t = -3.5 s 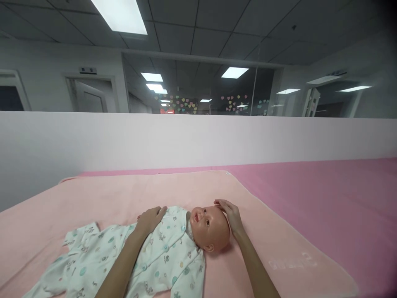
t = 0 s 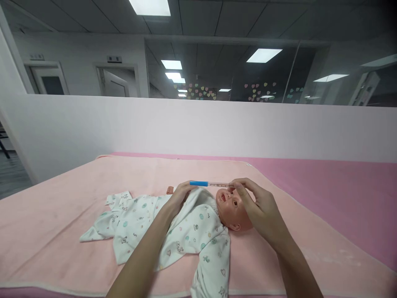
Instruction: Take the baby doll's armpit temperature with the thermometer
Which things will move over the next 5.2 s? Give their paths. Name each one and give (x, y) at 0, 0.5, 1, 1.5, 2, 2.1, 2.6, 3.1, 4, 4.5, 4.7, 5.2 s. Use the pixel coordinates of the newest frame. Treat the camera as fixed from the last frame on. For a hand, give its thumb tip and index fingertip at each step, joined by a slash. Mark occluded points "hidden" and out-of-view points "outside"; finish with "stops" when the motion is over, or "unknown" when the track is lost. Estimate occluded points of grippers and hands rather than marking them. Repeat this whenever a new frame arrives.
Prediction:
glass thermometer with blue end: (212, 184) (229, 201) (261, 249) (265, 250) stops
right hand: (239, 184)/(231, 191) (261, 211)/(250, 208) (273, 248)/(268, 244) (208, 207)/(204, 197) (210, 206)/(207, 200) (209, 205)/(206, 200) (209, 205)/(205, 199) (211, 205)/(204, 200) (213, 206)/(206, 205) (208, 208)/(205, 203) (208, 206)/(205, 201) (210, 205)/(207, 199)

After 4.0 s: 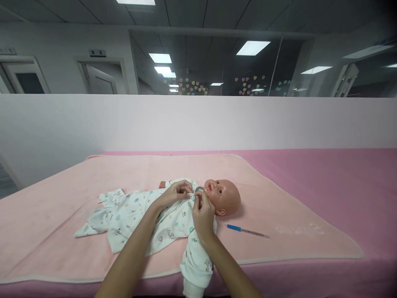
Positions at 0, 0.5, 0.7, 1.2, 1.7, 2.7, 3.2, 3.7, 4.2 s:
left hand: (192, 197)/(192, 191) (192, 196)/(192, 188) (192, 194)/(192, 190) (192, 197)/(194, 189) (191, 197)/(195, 190) (166, 209)/(174, 203) (172, 213)/(176, 206) (172, 210)/(174, 210) (165, 207)/(163, 218)
right hand: (199, 197)/(193, 197) (195, 198)/(192, 195) (195, 197)/(192, 193) (197, 196)/(195, 190) (198, 197)/(194, 190) (183, 208)/(178, 207) (178, 207)/(175, 206) stops

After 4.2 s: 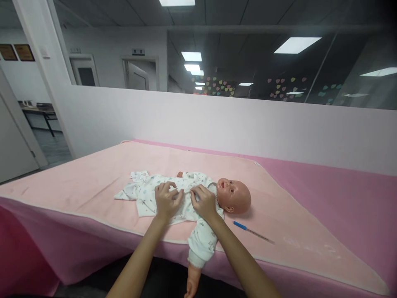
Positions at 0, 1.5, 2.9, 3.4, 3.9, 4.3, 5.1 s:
left hand: (182, 191)/(179, 200) (187, 194)/(191, 191) (171, 189)/(172, 202) (167, 195)/(170, 200) (181, 204)/(182, 198) (178, 200)/(178, 193) (178, 202)/(179, 197)
right hand: (195, 193)/(191, 194) (195, 192)/(190, 192) (190, 196)/(186, 194) (182, 199)/(178, 198) (185, 196)/(181, 196) (182, 198)/(180, 197) (182, 198)/(181, 198)

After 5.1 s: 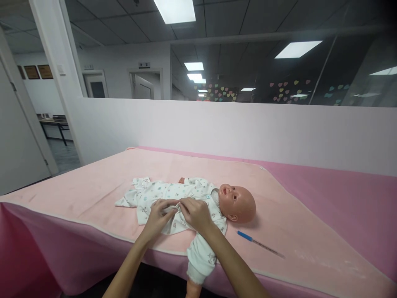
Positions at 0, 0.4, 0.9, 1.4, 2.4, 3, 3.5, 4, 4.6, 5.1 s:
glass thermometer with blue end: (260, 244) (260, 244) (260, 244) (260, 244) (260, 244) (260, 244) (260, 244) (257, 241) (257, 242) (249, 244)
left hand: (177, 209)/(179, 202) (178, 208)/(178, 202) (179, 208)/(179, 204) (178, 208)/(179, 200) (177, 209)/(178, 207) (180, 210)/(181, 207) (160, 204)/(159, 203) (159, 204)/(159, 205) stops
right hand: (182, 204)/(180, 204) (182, 206)/(181, 208) (185, 206)/(180, 204) (184, 205)/(180, 203) (183, 204)/(180, 204) (184, 203)/(181, 204) (189, 200)/(186, 199) (267, 245)/(267, 240) (254, 231)/(257, 251) (245, 232)/(249, 249)

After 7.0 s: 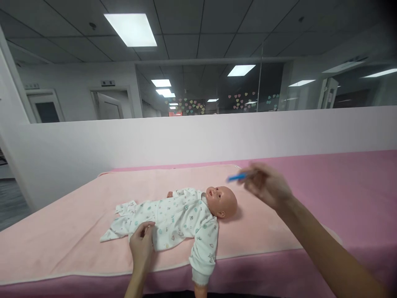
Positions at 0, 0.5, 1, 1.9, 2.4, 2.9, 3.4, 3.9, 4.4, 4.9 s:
glass thermometer with blue end: (244, 175) (228, 184) (235, 224) (238, 226) stops
left hand: (153, 224)/(154, 224) (154, 224)/(155, 224) (159, 223)/(164, 222) (195, 203)/(196, 200) (195, 202)/(197, 202) (194, 202)/(196, 200) (196, 203)/(196, 202) (193, 206)/(194, 204) (183, 210)/(185, 210) (182, 207)/(186, 207)
right hand: (229, 180)/(223, 200) (226, 179)/(224, 185) (233, 208)/(233, 221) (198, 201)/(191, 196) (199, 203)/(194, 196) (199, 200)/(199, 192) (201, 200)/(198, 196) (204, 200)/(200, 197) (190, 211)/(182, 208) (187, 209)/(182, 205)

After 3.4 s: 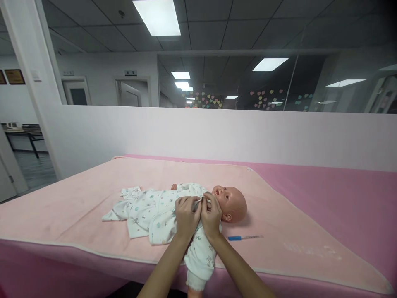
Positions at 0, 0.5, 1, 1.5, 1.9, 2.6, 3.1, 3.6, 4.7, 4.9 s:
left hand: (199, 203)/(200, 201) (196, 205)/(198, 203) (184, 207)/(187, 208) (184, 204)/(188, 205) (184, 204)/(188, 206) (171, 207)/(177, 206) (171, 214)/(174, 213) (171, 211)/(175, 207) (174, 209)/(177, 208) (175, 210)/(176, 209)
right hand: (206, 200)/(203, 196) (209, 201)/(205, 197) (192, 210)/(183, 205) (189, 207)/(184, 202) (189, 206)/(185, 203) (192, 205)/(189, 205) stops

